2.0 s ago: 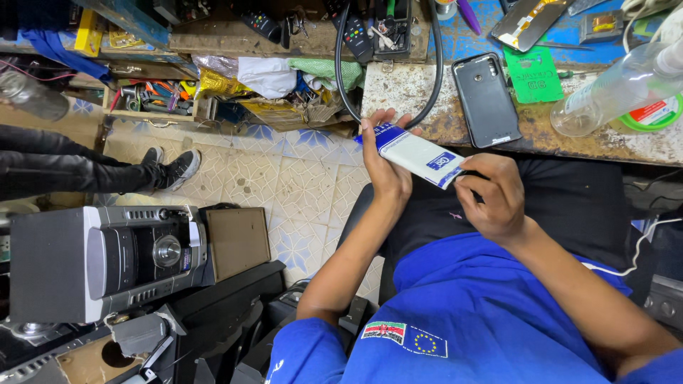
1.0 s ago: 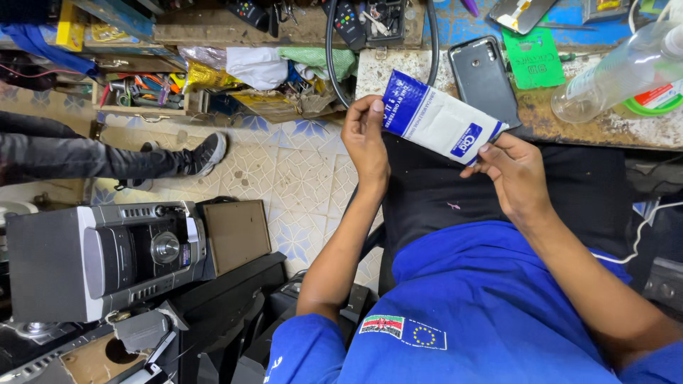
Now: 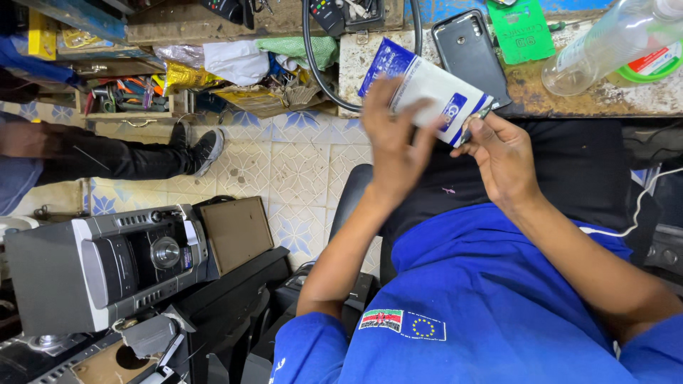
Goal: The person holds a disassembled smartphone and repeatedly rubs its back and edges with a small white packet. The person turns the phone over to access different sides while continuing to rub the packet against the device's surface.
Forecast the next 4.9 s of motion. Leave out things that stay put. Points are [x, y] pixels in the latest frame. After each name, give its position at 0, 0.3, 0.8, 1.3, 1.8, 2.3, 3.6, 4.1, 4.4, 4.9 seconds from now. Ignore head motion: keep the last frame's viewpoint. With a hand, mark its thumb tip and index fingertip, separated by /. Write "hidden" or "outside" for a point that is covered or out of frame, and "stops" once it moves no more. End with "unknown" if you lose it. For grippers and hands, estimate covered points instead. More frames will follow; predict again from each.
white and blue padded packet: [425, 92] [430, 82] [423, 91] [398, 115] [380, 117] [388, 118] [376, 95] [346, 100] [361, 93] [352, 112]
disassembled smartphone: hidden hidden hidden hidden hidden hidden [433, 150] [411, 154] [417, 161] [427, 168]
left hand: [443, 117]/[427, 102] [456, 124]/[444, 120] [463, 125]/[455, 121] [365, 123]/[372, 56] [332, 109]/[367, 62] [319, 99]/[378, 65] [324, 85]/[339, 82] [305, 94]/[321, 92] [328, 95]/[343, 77] [310, 98]/[346, 68]
right hand: [471, 122]/[463, 126] [471, 122]/[461, 127] [460, 122]/[463, 115] [453, 140]/[433, 133] [429, 153]/[440, 165] [430, 151]/[427, 153] [434, 154]/[429, 151] [426, 177]/[415, 156] [419, 159]/[420, 160] [442, 176]/[431, 171]

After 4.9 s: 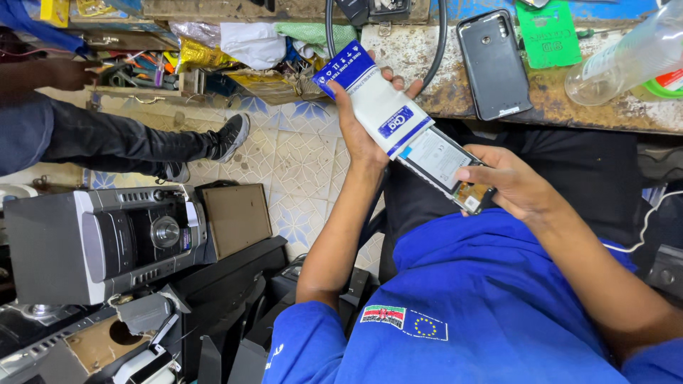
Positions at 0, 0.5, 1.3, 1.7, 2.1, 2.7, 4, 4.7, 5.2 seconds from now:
white and blue padded packet: [374, 101] [352, 103] [364, 118] [370, 119] [367, 120] [370, 124] [443, 149] [434, 152] [429, 147]
disassembled smartphone: [444, 165] [460, 155] [476, 155] [459, 160] [455, 147] [458, 136] [493, 119] [493, 122] [501, 126]
left hand: [332, 84]/[371, 55] [292, 97]/[336, 71] [314, 93]/[370, 79] [311, 95]/[368, 87] [308, 104]/[356, 93] [317, 116]/[351, 88] [452, 175]/[460, 88] [444, 177]/[455, 114] [444, 170]/[445, 107]
right hand: [459, 174]/[447, 169] [481, 173]/[459, 150] [495, 185]/[484, 161] [487, 188]/[474, 157] [502, 164]/[469, 145] [487, 149]/[467, 135] [529, 147]/[510, 118] [530, 148]/[509, 121] [528, 150]/[514, 125]

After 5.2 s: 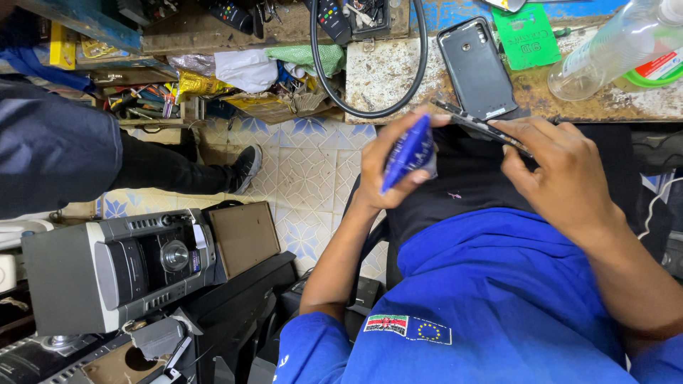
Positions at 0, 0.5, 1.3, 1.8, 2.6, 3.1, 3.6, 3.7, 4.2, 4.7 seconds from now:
white and blue padded packet: [410, 155] [364, 125] [365, 127] [413, 140] [426, 143] [404, 134] [394, 134] [396, 137] [354, 122] [359, 124]
disassembled smartphone: [482, 128] [470, 172] [452, 186] [480, 132] [469, 143] [445, 126] [431, 119] [435, 122] [467, 161] [449, 181]
left hand: [426, 175]/[422, 115] [314, 107]/[350, 81] [313, 110]/[349, 76] [420, 127]/[414, 111] [449, 140]/[425, 107] [423, 126]/[395, 102] [404, 118]/[380, 101] [417, 121]/[385, 99] [305, 110]/[337, 79] [308, 110]/[338, 80]
right hand: [511, 149]/[495, 126] [493, 192]/[486, 146] [475, 198]/[452, 163] [495, 157]/[500, 123] [501, 111]/[504, 106] [482, 98]/[482, 89] [459, 125]/[451, 112] [447, 133]/[444, 129] [487, 163]/[477, 161] [466, 182]/[456, 181]

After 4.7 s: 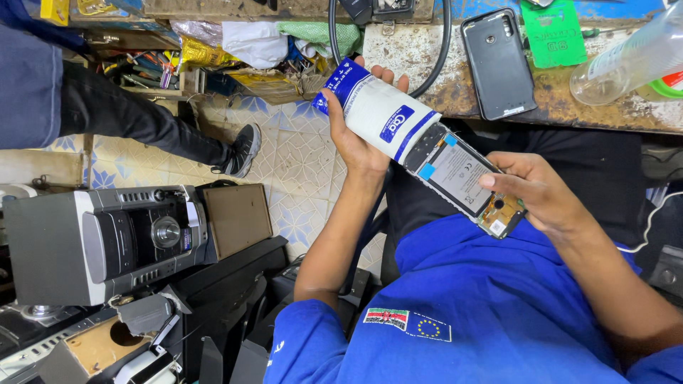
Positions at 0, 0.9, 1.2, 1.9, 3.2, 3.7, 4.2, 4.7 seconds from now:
white and blue padded packet: [377, 111] [387, 113] [387, 113] [392, 115] [397, 108] [388, 107] [396, 102] [393, 100]
disassembled smartphone: [464, 178] [467, 175] [465, 174] [461, 178] [458, 175] [453, 173] stops
left hand: [325, 92]/[359, 63] [342, 86]/[379, 63] [344, 85]/[380, 65] [348, 88]/[385, 67] [372, 100]/[421, 82] [348, 102]/[407, 79] [378, 106]/[423, 89] [387, 110]/[424, 88]
right hand: [482, 180]/[471, 179] [481, 172]/[467, 169] [479, 172]/[465, 168] [473, 174]/[458, 168] [460, 159]/[455, 164] [457, 160]/[452, 167] [454, 155]/[448, 160] [451, 153]/[448, 160]

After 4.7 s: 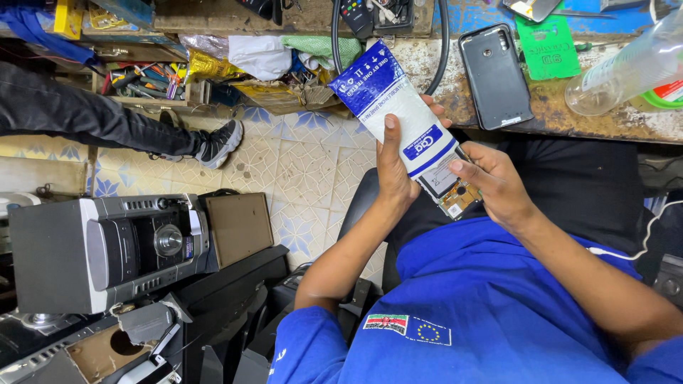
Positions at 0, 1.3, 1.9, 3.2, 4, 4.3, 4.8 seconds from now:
white and blue padded packet: [393, 110] [395, 130] [373, 137] [374, 151] [376, 148] [383, 149] [381, 141]
disassembled smartphone: [448, 180] [455, 196] [455, 215] [494, 228] [472, 226] [468, 222] [459, 215]
left hand: [388, 120]/[423, 99] [364, 117]/[386, 73] [329, 105]/[360, 67] [328, 116]/[387, 109] [318, 116]/[367, 101] [318, 117]/[363, 99] [324, 115]/[356, 84]
right hand: [450, 161]/[447, 168] [454, 177]/[446, 182] [469, 207]/[455, 209] [518, 220]/[478, 201] [495, 219]/[459, 198] [493, 213]/[460, 193] [480, 209]/[454, 187]

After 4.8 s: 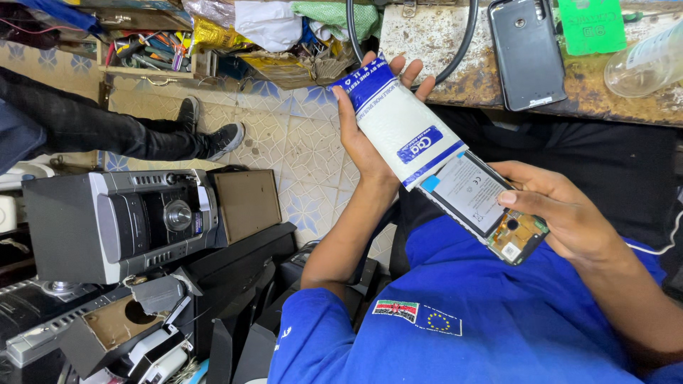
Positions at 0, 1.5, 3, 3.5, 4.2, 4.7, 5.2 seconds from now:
white and blue padded packet: [398, 121] [416, 88] [407, 84] [409, 87] [429, 107] [431, 107] [435, 108]
disassembled smartphone: [478, 203] [496, 183] [488, 173] [479, 170] [490, 188] stops
left hand: [337, 90]/[373, 56] [420, 87]/[430, 81] [407, 93]/[456, 85] [415, 94]/[450, 87] [441, 112]/[452, 101] [454, 106]/[463, 102] [456, 106]/[467, 104]
right hand: [503, 197]/[474, 172] [512, 172]/[470, 179] [491, 183]/[439, 198] [522, 142]/[446, 171] [503, 150]/[471, 162] [506, 138]/[477, 170] [501, 138]/[472, 172]

